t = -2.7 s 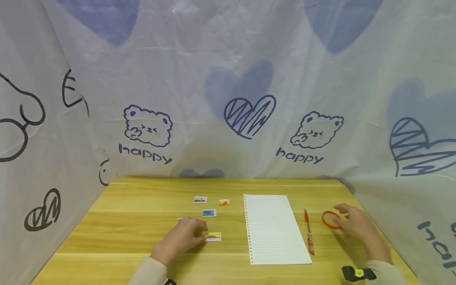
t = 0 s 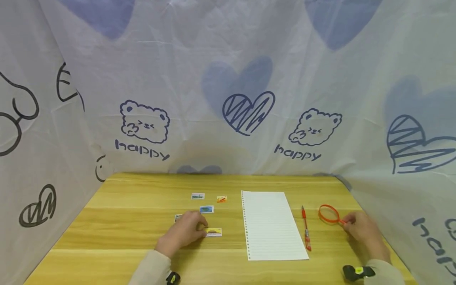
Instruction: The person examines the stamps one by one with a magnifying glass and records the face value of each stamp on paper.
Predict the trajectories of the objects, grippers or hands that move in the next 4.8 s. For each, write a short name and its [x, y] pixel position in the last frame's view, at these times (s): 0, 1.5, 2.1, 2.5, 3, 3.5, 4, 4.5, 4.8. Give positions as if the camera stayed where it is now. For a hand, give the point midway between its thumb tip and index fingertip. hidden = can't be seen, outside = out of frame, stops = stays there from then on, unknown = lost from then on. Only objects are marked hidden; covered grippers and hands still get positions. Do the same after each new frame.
orange-red magnifying glass: [338, 219] [272, 205] [259, 209] [251, 211] [242, 214] [236, 219] [230, 222] [228, 226] [228, 227]
right hand: [336, 219] [275, 204] [262, 207] [256, 210] [247, 211] [240, 214] [235, 218] [235, 222] [234, 223]

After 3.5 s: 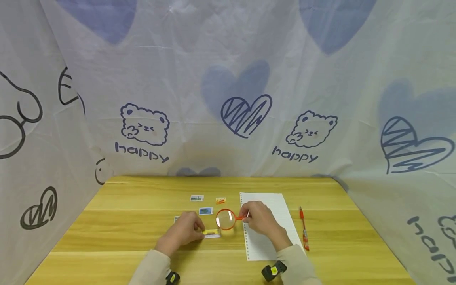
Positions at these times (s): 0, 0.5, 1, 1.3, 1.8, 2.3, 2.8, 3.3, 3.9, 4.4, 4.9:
orange-red magnifying glass: [235, 219] [229, 222] [228, 227] [228, 228] [227, 228] [227, 228] [231, 225] [249, 219] [278, 214] [300, 212] [315, 213]
right hand: [240, 215] [235, 218] [234, 222] [233, 224] [233, 223] [232, 223] [236, 221] [254, 216] [281, 212] [301, 212] [316, 213]

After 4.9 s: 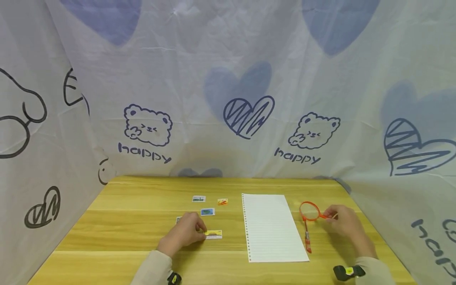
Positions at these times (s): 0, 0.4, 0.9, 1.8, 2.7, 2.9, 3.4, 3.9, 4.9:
orange-red magnifying glass: [318, 215] [325, 214] [329, 217] [332, 221] stops
left hand: [206, 230] [206, 230] [206, 230] [206, 230] [206, 230] [206, 230] [210, 226] [230, 223] [245, 229]
right hand: [319, 214] [325, 215] [327, 218] [331, 221] [331, 223] [331, 223] [326, 210] [305, 210] [298, 218]

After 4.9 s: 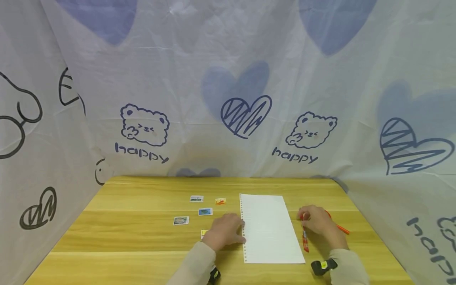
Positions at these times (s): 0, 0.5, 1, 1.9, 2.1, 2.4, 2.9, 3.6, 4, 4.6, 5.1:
red pen: [304, 231] [303, 231] [303, 231] [303, 231] [303, 231] [303, 231] [301, 231] [310, 215] [297, 205] [283, 196] [273, 192]
right hand: [295, 218] [296, 218] [297, 220] [298, 221] [299, 221] [300, 222] [299, 222] [291, 206] [281, 204] [266, 198] [256, 196]

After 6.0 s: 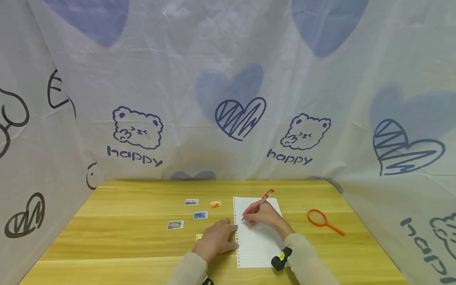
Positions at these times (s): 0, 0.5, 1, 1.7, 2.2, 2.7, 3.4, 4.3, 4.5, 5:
red pen: [258, 204] [257, 206] [256, 205] [256, 205] [258, 204] [259, 203] [258, 205] [267, 201] [270, 200] [282, 205]
right hand: [242, 212] [241, 215] [241, 216] [243, 216] [244, 215] [245, 214] [245, 215] [251, 207] [255, 207] [267, 207]

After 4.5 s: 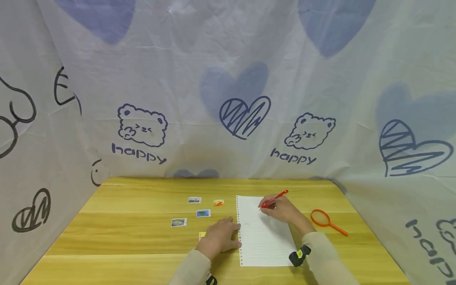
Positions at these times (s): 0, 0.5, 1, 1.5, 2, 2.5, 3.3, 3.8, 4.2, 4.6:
red pen: [274, 199] [286, 204] [292, 216] [298, 224] [299, 227] [300, 232] stops
right hand: [258, 206] [270, 207] [283, 206] [289, 208] [290, 212] stops

